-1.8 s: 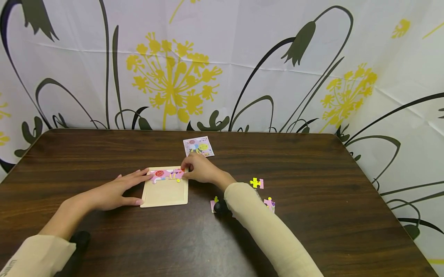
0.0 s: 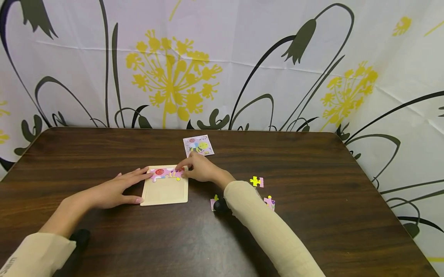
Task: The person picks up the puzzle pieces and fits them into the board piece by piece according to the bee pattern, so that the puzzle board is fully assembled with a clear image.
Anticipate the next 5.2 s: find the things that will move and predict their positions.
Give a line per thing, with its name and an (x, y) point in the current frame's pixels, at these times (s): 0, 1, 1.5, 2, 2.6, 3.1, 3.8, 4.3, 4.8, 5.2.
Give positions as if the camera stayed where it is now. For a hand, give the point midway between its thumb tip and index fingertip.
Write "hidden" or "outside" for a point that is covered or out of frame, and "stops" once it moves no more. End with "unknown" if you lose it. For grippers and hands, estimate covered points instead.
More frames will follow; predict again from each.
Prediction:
right hand: (172, 173) (191, 168) (213, 173) (218, 177) stops

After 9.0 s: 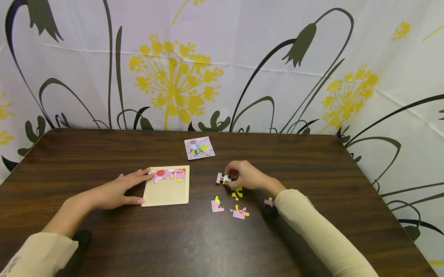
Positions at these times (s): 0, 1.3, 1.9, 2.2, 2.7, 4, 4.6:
pink edge puzzle piece with bee tail and white wing: (223, 178) (198, 189) (197, 190) (197, 189) (197, 188) (205, 185) (200, 182)
right hand: (218, 179) (201, 170) (192, 187) (188, 189) (187, 190) (196, 182) (194, 181)

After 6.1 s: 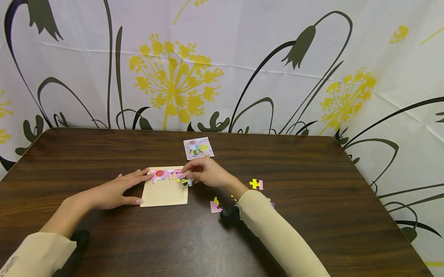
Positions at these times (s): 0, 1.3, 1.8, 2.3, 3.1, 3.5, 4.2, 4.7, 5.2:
pink edge puzzle piece with bee tail and white wing: (185, 179) (168, 180) (163, 179) (158, 182) (154, 184) stops
right hand: (178, 175) (163, 175) (158, 174) (150, 175) (150, 178) (153, 180) (152, 184) stops

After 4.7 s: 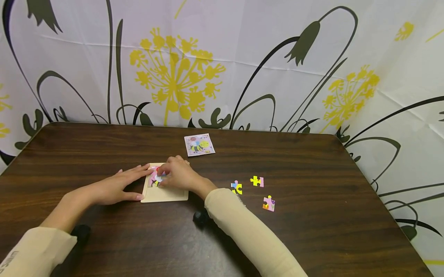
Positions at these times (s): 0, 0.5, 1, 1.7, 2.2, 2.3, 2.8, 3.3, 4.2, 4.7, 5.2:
center puzzle piece with yellow-black stripes and blue wing: (237, 188) (237, 188) (237, 188) (237, 188) (237, 188) (237, 188) (237, 188) (237, 188) (236, 189) (236, 186) (231, 180)
right hand: (152, 181) (153, 181) (153, 181) (183, 172) (218, 176) (222, 178) (230, 184) (230, 189) (230, 190) (230, 187) (225, 180)

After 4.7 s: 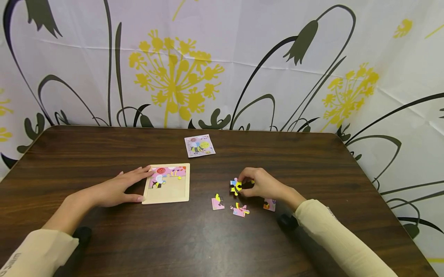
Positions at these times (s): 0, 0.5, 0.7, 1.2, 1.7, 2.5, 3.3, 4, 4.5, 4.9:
center puzzle piece with yellow-black stripes and blue wing: (236, 186) (231, 180) (227, 176) (207, 173) (185, 175) (167, 181) stops
right hand: (231, 187) (225, 180) (221, 176) (201, 173) (180, 174) (164, 181) stops

